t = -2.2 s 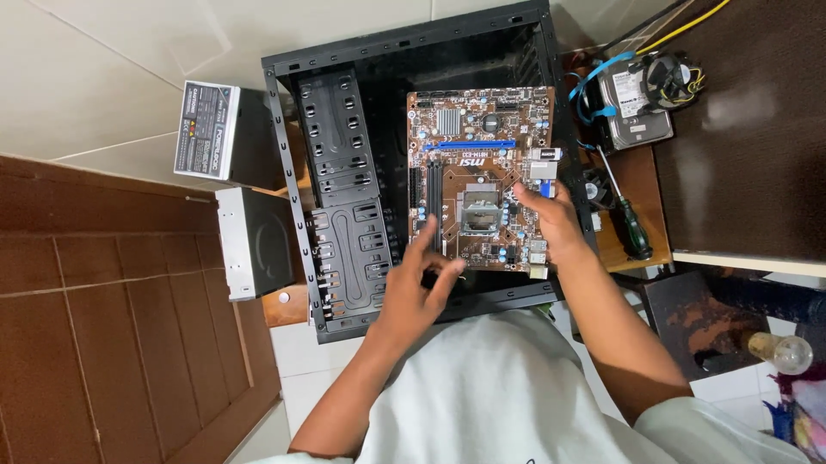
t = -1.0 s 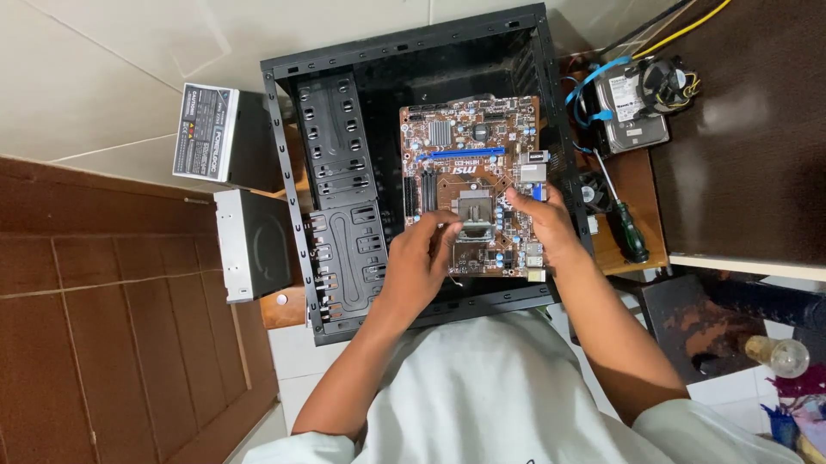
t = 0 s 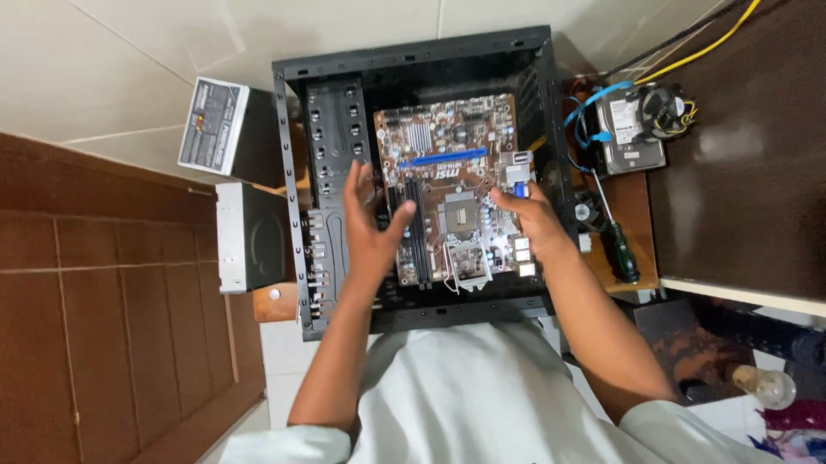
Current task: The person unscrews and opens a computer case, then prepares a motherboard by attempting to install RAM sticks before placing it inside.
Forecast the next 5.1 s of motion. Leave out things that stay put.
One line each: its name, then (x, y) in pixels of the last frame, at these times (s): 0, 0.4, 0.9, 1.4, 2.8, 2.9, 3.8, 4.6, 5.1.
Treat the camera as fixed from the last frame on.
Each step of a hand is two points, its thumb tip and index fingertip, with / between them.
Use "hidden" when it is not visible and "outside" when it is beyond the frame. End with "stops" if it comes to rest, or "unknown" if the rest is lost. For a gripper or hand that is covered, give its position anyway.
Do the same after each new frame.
brown MSI motherboard: (454, 191) (447, 172) (450, 173) (422, 164) (449, 157) (440, 154) (442, 159) stops
square CPU chip: hidden hidden hidden (588, 240) (610, 183) (580, 185) (467, 190) (448, 190) (450, 191)
left hand: (415, 207)/(359, 165) (422, 205)/(403, 169) (426, 209)/(408, 175) (398, 211)/(381, 191) (420, 199)/(409, 170) (415, 196)/(402, 169) (419, 196)/(403, 174) (422, 197)/(409, 169) (423, 198)/(410, 169)
right hand: (506, 197)/(517, 189) (491, 234)/(511, 168) (493, 217)/(514, 159) (614, 240)/(613, 232) (593, 205)/(624, 166) (564, 209)/(593, 168) (468, 202)/(463, 175) (453, 205)/(446, 183) (451, 205)/(445, 181)

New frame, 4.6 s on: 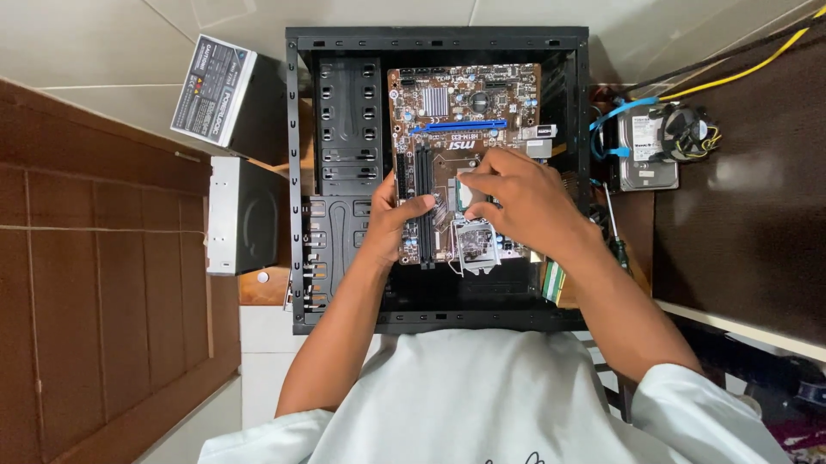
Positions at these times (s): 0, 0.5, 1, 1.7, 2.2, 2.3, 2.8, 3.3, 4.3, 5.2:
square CPU chip: (467, 193) (469, 194) (471, 194) (473, 197) (469, 187) (476, 183) (559, 169) (543, 168) (474, 198) (474, 197)
right hand: (469, 209)/(465, 185) (467, 208)/(464, 183) (475, 208)/(473, 190) (472, 208)/(472, 188) (473, 203)/(471, 186) (481, 189)/(474, 182) (576, 174)/(582, 168) (528, 189)/(562, 139) (482, 216)/(475, 185) (538, 158)/(593, 134)

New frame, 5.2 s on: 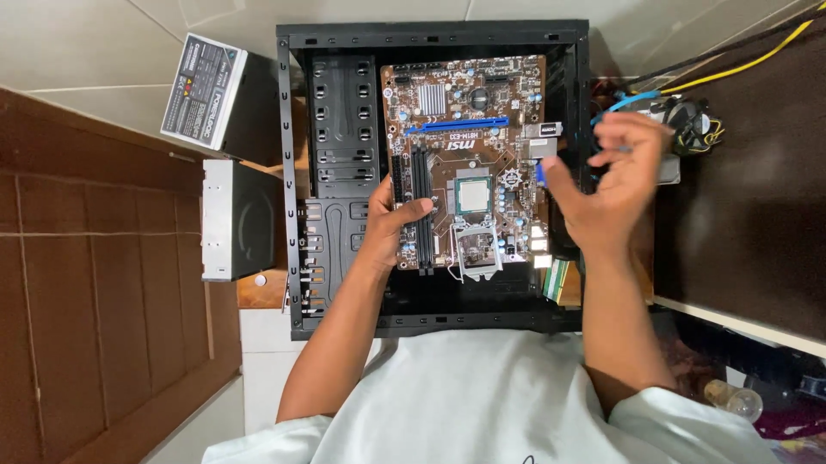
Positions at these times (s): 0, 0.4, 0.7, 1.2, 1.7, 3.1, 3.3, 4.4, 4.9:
brown MSI motherboard: (466, 162) (468, 162) (466, 158) (470, 162) (474, 166) (475, 167) (474, 166) (486, 163) (479, 169)
square CPU chip: (472, 195) (473, 196) (473, 191) (473, 193) (482, 195) (482, 196) (482, 195) (502, 184) (500, 191)
left hand: (433, 203)/(422, 173) (438, 202)/(428, 170) (437, 202)/(425, 170) (440, 197)/(426, 158) (445, 202)/(429, 166) (444, 201)/(430, 164) (440, 201)/(426, 163) (499, 278)/(502, 246) (474, 265)/(485, 265)
right hand: (538, 156)/(596, 130) (485, 201)/(542, 137) (485, 204)/(545, 142) (481, 205)/(541, 149) (486, 203)/(548, 147) (491, 205)/(548, 161) (493, 204)/(546, 161) (497, 187)/(538, 148) (501, 200)/(537, 151)

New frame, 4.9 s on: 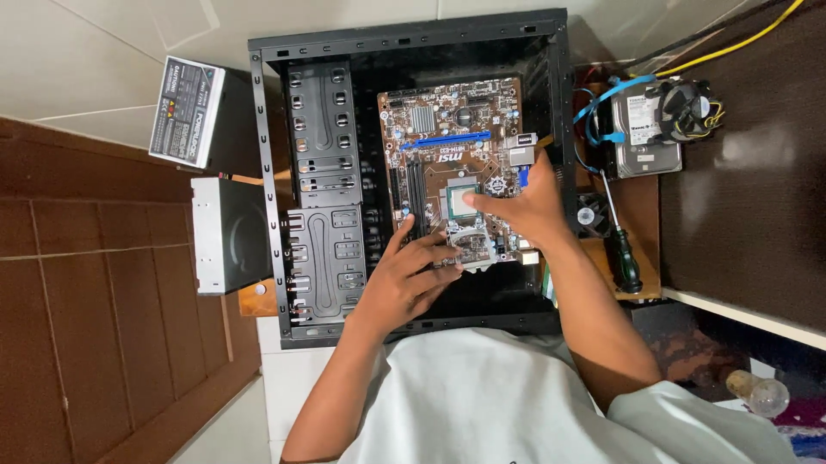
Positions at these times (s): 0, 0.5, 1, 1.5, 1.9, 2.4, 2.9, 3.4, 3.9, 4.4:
brown MSI motherboard: (457, 174) (448, 175) (455, 176) (459, 175) (447, 162) (453, 170) (453, 165) (452, 158) (445, 163) (444, 158)
left hand: (453, 273)/(462, 274) (441, 205)/(443, 195) (337, 207)/(314, 187) (320, 228)/(262, 186) (366, 188)/(343, 147) (429, 180)/(427, 173) (438, 196)/(430, 200) (446, 218)/(434, 219) (436, 189)/(422, 166) (434, 199)/(372, 126)
right hand: (479, 204)/(517, 151) (509, 154)/(503, 156) (518, 156)/(515, 151) (521, 152)/(517, 151) (515, 137)/(506, 143) (512, 162)/(509, 164) (514, 154)/(508, 158) (514, 146)/(505, 150) (509, 148)/(500, 153) (508, 143)/(508, 131)

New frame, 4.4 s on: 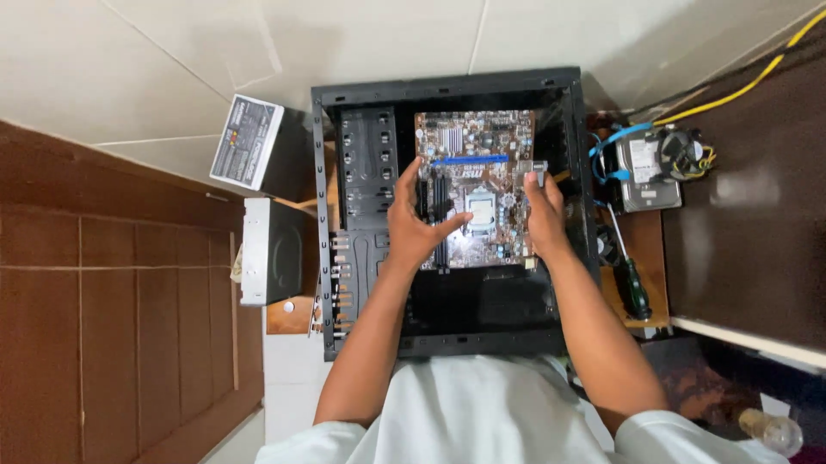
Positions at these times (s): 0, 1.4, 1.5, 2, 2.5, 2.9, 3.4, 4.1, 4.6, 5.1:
brown MSI motherboard: (475, 189) (476, 191) (476, 189) (482, 200) (479, 204) stops
left hand: (471, 223)/(417, 162) (471, 223)/(422, 162) (472, 222)/(423, 162) (475, 229)/(399, 155) (468, 232)/(410, 172) (457, 218)/(409, 173) (457, 213)/(415, 173) (454, 214)/(413, 171) (461, 213)/(414, 169) (475, 217)/(414, 169)
right hand: (530, 178)/(527, 169) (535, 187)/(533, 178) (533, 182)/(527, 174) (537, 179)/(529, 181) (536, 186)/(524, 198) (531, 186)/(524, 196) (529, 189)/(520, 193) (531, 189)/(523, 194) (494, 225)/(512, 197) (485, 225)/(509, 195)

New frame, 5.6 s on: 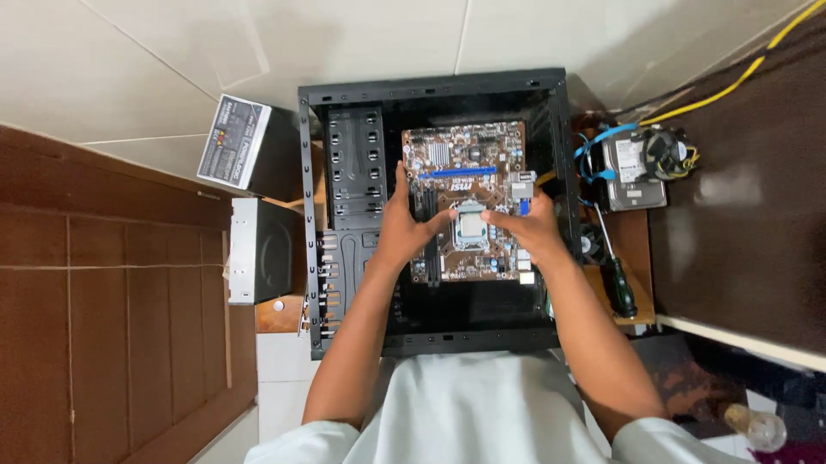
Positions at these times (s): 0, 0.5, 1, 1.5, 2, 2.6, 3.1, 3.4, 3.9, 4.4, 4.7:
brown MSI motherboard: (466, 202) (484, 193) (480, 195) (473, 199) (473, 204) (472, 207) (472, 206) (471, 205) stops
left hand: (459, 209)/(401, 161) (322, 200)/(302, 174) (371, 195)/(338, 161) (451, 216)/(436, 189) (467, 211)/(420, 186) (461, 216)/(412, 193) (465, 222)/(409, 193) (465, 225)/(408, 194) (466, 221)/(404, 191) (458, 203)/(410, 183) (452, 208)/(405, 186)
right hand: (492, 219)/(511, 189) (501, 210)/(524, 169) (500, 219)/(520, 182) (491, 221)/(511, 188) (489, 221)/(510, 192) (488, 222)/(512, 198) (494, 229)/(517, 195) (483, 244)/(509, 185) (483, 251)/(519, 166) (491, 221)/(512, 184) (487, 213)/(511, 179)

